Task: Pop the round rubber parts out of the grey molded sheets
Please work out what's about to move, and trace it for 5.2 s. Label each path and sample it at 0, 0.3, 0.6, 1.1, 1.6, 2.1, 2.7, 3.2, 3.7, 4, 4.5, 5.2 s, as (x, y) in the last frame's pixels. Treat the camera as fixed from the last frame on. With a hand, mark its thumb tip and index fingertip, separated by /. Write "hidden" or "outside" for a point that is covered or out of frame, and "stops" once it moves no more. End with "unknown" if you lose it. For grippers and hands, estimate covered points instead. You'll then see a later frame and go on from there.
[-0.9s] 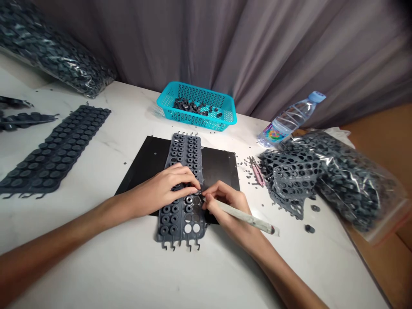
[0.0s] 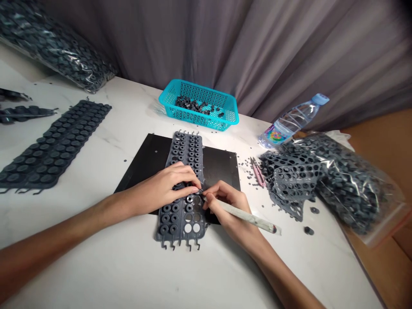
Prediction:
grey molded rubber sheet: (184, 188) (184, 188) (184, 188) (184, 188) (184, 188) (184, 188) (184, 188) (184, 188) (184, 188) (184, 188) (184, 191) (185, 170)
white craft knife: (243, 215) (243, 216) (240, 222) (253, 217) (249, 214) (248, 217) (247, 216) (250, 227) (243, 220) (245, 219) (239, 220) (236, 222)
small round rubber part: hidden hidden hidden (191, 163) (198, 184) (199, 185) (198, 182) (195, 182) hidden hidden hidden hidden
left hand: (198, 190)/(201, 191) (198, 190)/(200, 191) (197, 195)/(199, 197) (189, 159)/(192, 160) (196, 176)/(205, 180) (197, 182)/(207, 182) (196, 182)/(206, 179) (195, 181)/(204, 177) (198, 102)/(202, 99) (190, 119)/(199, 118) (188, 195)/(199, 189) (188, 195)/(195, 194)
right hand: (209, 197)/(208, 200) (208, 197)/(207, 202) (207, 199)/(207, 204) (216, 189)/(215, 193) (216, 188)/(217, 192) (215, 189)/(215, 195) (215, 189)/(215, 194) (217, 193)/(214, 195) (220, 191)/(216, 194) (219, 191)/(217, 196) (210, 206)/(205, 205) (206, 201)/(203, 204)

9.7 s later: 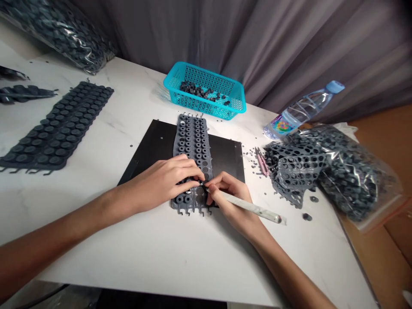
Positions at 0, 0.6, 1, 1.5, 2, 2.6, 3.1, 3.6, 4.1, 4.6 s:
white craft knife: (247, 206) (247, 209) (250, 211) (250, 207) (247, 200) (245, 197) (243, 197) (241, 202) (256, 198) (247, 199)
left hand: (200, 183)/(203, 182) (201, 184)/(202, 181) (203, 182)/(201, 183) (202, 182)/(206, 180) (201, 173)/(205, 173) (202, 175)/(206, 173) (200, 175)/(205, 174) (197, 176)/(204, 178) (205, 172)/(208, 175) (203, 175)/(205, 178)
right hand: (211, 189)/(210, 189) (210, 190)/(209, 192) (213, 188)/(211, 191) (214, 187)/(213, 188) (213, 186)/(212, 183) (212, 177)/(212, 182) (212, 177)/(212, 182) (210, 182)/(210, 187) (221, 177)/(219, 181) (212, 182)/(213, 184)

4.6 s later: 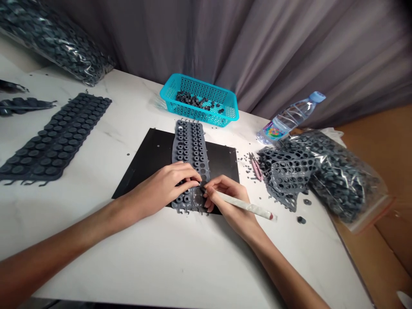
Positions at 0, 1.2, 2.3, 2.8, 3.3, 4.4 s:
white craft knife: (241, 204) (237, 213) (243, 200) (242, 203) (250, 199) (216, 216)
left hand: (199, 181)/(201, 185) (197, 178)/(200, 184) (201, 184)/(203, 186) (201, 184)/(202, 185) (201, 184)/(200, 187) (199, 192)/(198, 193)
right hand: (208, 188)/(209, 190) (206, 193)/(207, 198) (210, 187)/(210, 190) (208, 190)/(209, 192) (215, 184)/(216, 186) (206, 199)/(205, 190)

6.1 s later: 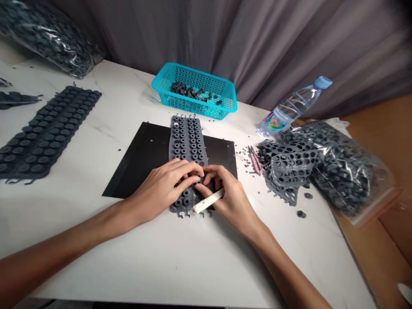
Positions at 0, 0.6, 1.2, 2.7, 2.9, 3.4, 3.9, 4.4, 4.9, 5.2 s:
white craft knife: (210, 200) (213, 205) (209, 205) (224, 191) (224, 191) (226, 191) (226, 192) (223, 193) (226, 198) (226, 198)
left hand: (198, 176)/(200, 178) (191, 192)/(196, 190) (195, 203)/(197, 199) (199, 186)/(203, 184) (200, 186)/(203, 182) (198, 187)/(202, 180) (199, 189)/(200, 173) (198, 186)/(199, 175) (202, 183)/(200, 170) (202, 182)/(205, 177)
right hand: (200, 186)/(202, 174) (205, 189)/(203, 188) (206, 186)/(202, 190) (208, 184)/(209, 177) (208, 183)/(208, 178) (207, 182)/(207, 178) (207, 183)/(205, 177) (206, 186)/(203, 180) (203, 188)/(210, 184) (204, 188)/(210, 185)

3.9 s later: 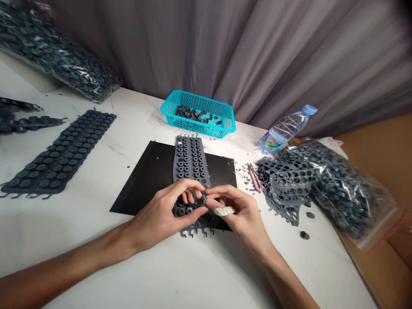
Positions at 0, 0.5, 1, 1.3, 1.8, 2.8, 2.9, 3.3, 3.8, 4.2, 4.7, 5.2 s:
white craft knife: (225, 211) (223, 211) (225, 216) (225, 217) (225, 221) (220, 230) (220, 229) (224, 227) (226, 193) (229, 193) stops
pink thread snips: (254, 179) (254, 179) (254, 179) (254, 179) (254, 179) (254, 179) (254, 179) (254, 179) (254, 179) (253, 176) (263, 183) (254, 170)
left hand: (201, 206)/(202, 191) (200, 203)/(201, 193) (203, 201)/(202, 188) (204, 199)/(207, 195) (202, 194)/(208, 192) (204, 194)/(213, 192) (204, 193)/(212, 193) (205, 198)/(209, 195) (204, 195)/(208, 197) (205, 195)/(209, 198) (205, 195)/(208, 196) (204, 195)/(208, 192)
right hand: (208, 201)/(206, 195) (207, 203)/(205, 197) (205, 206)/(211, 202) (205, 206)/(211, 202) (207, 206)/(211, 200) (210, 208)/(210, 204) (211, 207)/(209, 204) (211, 205)/(211, 200) (232, 185)/(228, 186) (250, 178)/(252, 174) (260, 181)/(259, 179) (254, 174)/(253, 173)

